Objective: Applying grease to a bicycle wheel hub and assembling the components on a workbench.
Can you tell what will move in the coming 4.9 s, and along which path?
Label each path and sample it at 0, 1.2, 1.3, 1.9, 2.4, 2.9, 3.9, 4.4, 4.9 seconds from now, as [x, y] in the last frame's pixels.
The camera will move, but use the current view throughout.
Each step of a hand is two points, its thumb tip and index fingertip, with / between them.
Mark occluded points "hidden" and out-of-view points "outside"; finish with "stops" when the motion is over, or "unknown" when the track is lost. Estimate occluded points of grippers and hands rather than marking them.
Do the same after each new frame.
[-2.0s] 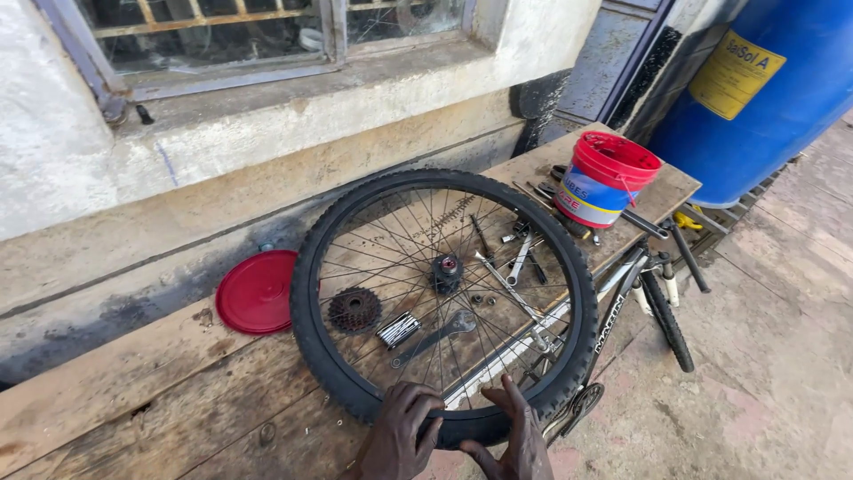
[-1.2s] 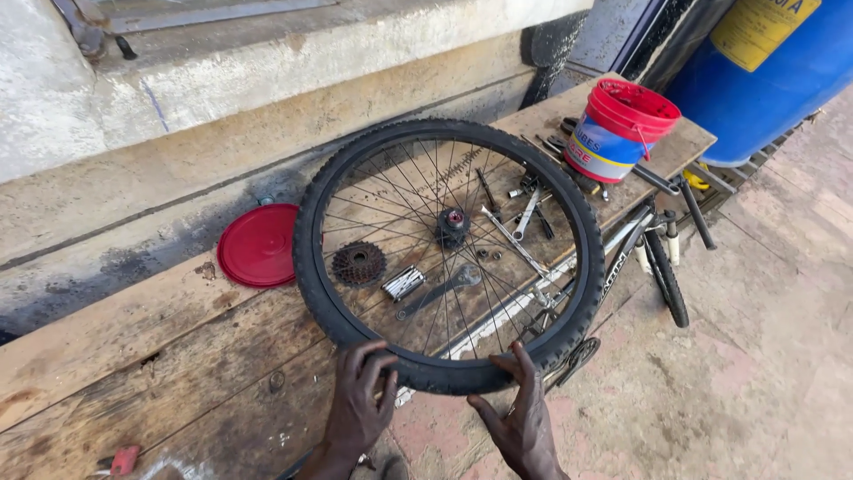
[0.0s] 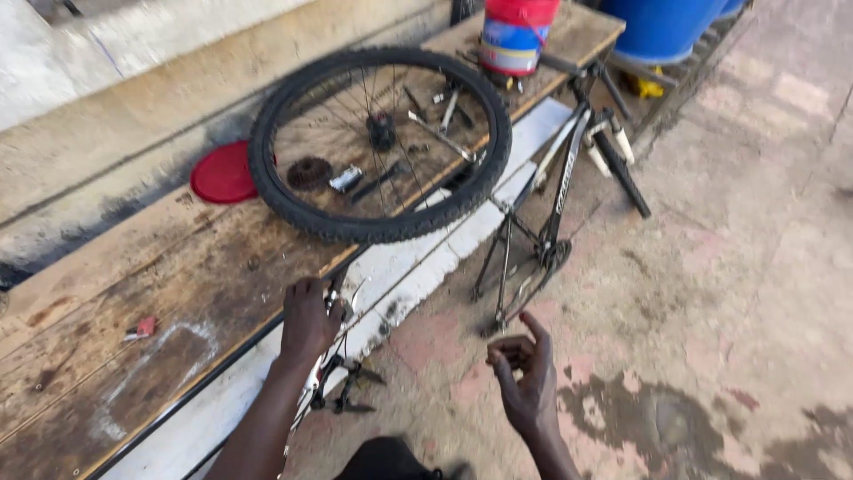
left hand: [341, 301]/[329, 289] [325, 386]/[329, 380] [339, 349]/[340, 342] [429, 250]/[411, 221] [430, 240]/[424, 209] [431, 228]/[425, 220] [430, 241]/[419, 245] [399, 167]/[391, 157] [394, 153]/[358, 113]
right hand: [497, 351]/[522, 314] [469, 316]/[491, 291] [481, 313]/[500, 286] [527, 236]/[541, 213] [458, 144]/[483, 115] [413, 132]/[418, 113] [379, 125]/[386, 117] [385, 126]/[388, 113] [456, 106]/[478, 89]

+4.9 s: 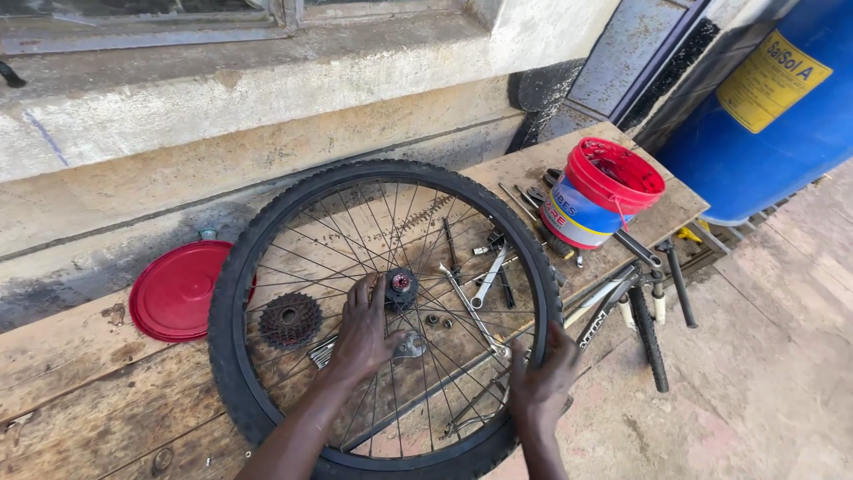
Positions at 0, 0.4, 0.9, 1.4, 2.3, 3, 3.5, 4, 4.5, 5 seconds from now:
bicycle wheel with black tire: [397, 292] [398, 294] [400, 297] [400, 301] [417, 226] [514, 306] [507, 323] [516, 331] [424, 320] [387, 291]
left hand: [411, 334]/[382, 273] [404, 318]/[383, 277] [407, 319]/[388, 280] [409, 317]/[383, 286] [443, 236]/[431, 226] [495, 310]/[505, 326] [475, 328]/[504, 335] [91, 284]/[82, 272] [426, 363]/[385, 310] [389, 316]/[363, 305]
right hand: [513, 340]/[548, 326] [534, 379]/[561, 396] [549, 423]/[556, 427] [570, 467]/[569, 468] [582, 439]/[576, 432] [517, 425]/[590, 338] [491, 416]/[594, 347] [559, 418]/[584, 334] [504, 392]/[513, 313] [618, 263]/[684, 273]

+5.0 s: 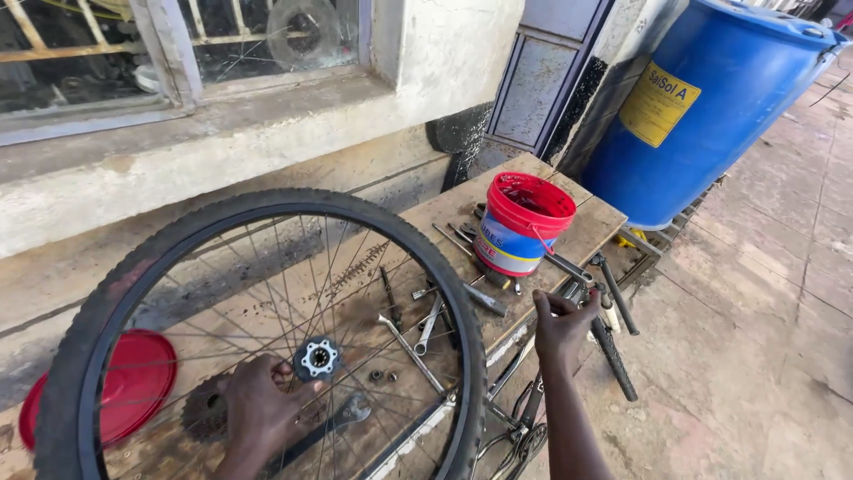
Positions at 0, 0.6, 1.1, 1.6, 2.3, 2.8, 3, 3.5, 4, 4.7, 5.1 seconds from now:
black and yellow screwdriver: [484, 269] [482, 265] [482, 260] [410, 383] [489, 470] [492, 472] [490, 473] [487, 469] [490, 468] [458, 449] [486, 407]
left hand: [321, 385]/[291, 378] [324, 383]/[293, 387] [328, 384]/[296, 380] [404, 352]/[424, 344] outside outside outside outside outside [422, 400]/[457, 400] [374, 413]/[370, 387]
right hand: [536, 293]/[597, 294] [492, 280]/[547, 275] [504, 278]/[548, 268] [454, 438]/[511, 385] outside/[546, 420] outside/[548, 434] outside/[553, 437] outside/[540, 448] outside/[550, 448] outside/[507, 416] [520, 453]/[579, 398]

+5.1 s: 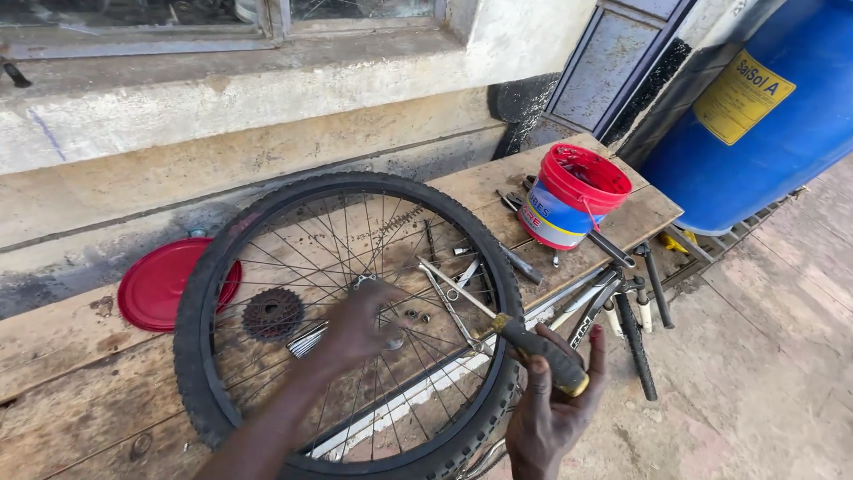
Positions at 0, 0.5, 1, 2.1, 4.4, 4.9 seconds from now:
bicycle wheel with black tire: [364, 295] [362, 297] [368, 283] [369, 310] [438, 193] [447, 313]
black and yellow screwdriver: [509, 329] [453, 301] [505, 358] [530, 404] hidden hidden
left hand: [403, 330]/[402, 309] [352, 322]/[342, 275] [377, 320]/[342, 255] [386, 345]/[342, 279] [435, 209]/[448, 202] [413, 310]/[468, 321]
right hand: [536, 366]/[598, 334] [484, 311]/[545, 280] [692, 353]/[579, 344] [594, 434]/[713, 392] unknown

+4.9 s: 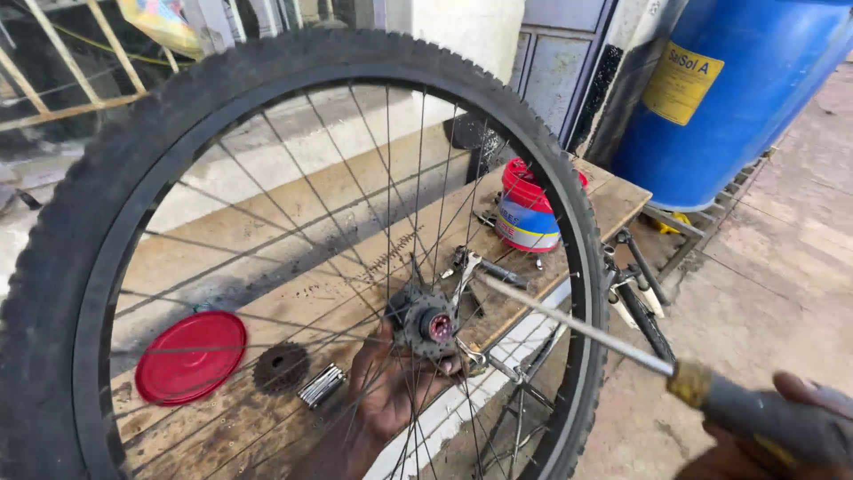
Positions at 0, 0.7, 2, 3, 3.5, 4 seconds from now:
bicycle wheel with black tire: [420, 320] [368, 339] [360, 361] [379, 343] [413, 351] [415, 356]
black and yellow screwdriver: hidden [606, 344] [516, 330] [645, 361] [649, 388] [565, 432]
left hand: [387, 322]/[439, 324] [345, 343]/[393, 345] outside/[186, 478] [378, 371]/[347, 342] [419, 386]/[380, 352] [424, 394]/[381, 362]

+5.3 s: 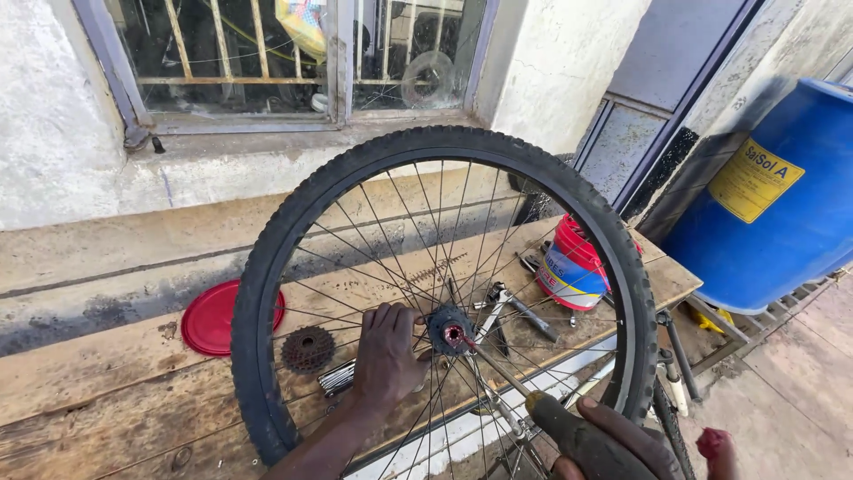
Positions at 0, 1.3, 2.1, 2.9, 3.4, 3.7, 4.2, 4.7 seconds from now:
bicycle wheel with black tire: [448, 329] [443, 330] [438, 338] [435, 341] stops
black and yellow screwdriver: [541, 405] [530, 410] [644, 404] [541, 409] [512, 395] [484, 383] [471, 375] [469, 369]
left hand: [434, 365]/[417, 320] [434, 359]/[408, 325] [425, 371]/[403, 329] [430, 370]/[400, 330] [433, 369]/[399, 336] [429, 376]/[396, 340] stops
right hand: [597, 459]/[602, 426] [591, 436]/[590, 392] [703, 412]/[680, 408] [593, 443]/[695, 425] [545, 419]/[640, 404] [491, 413]/[590, 386] [462, 395]/[546, 350] [468, 390]/[546, 353]

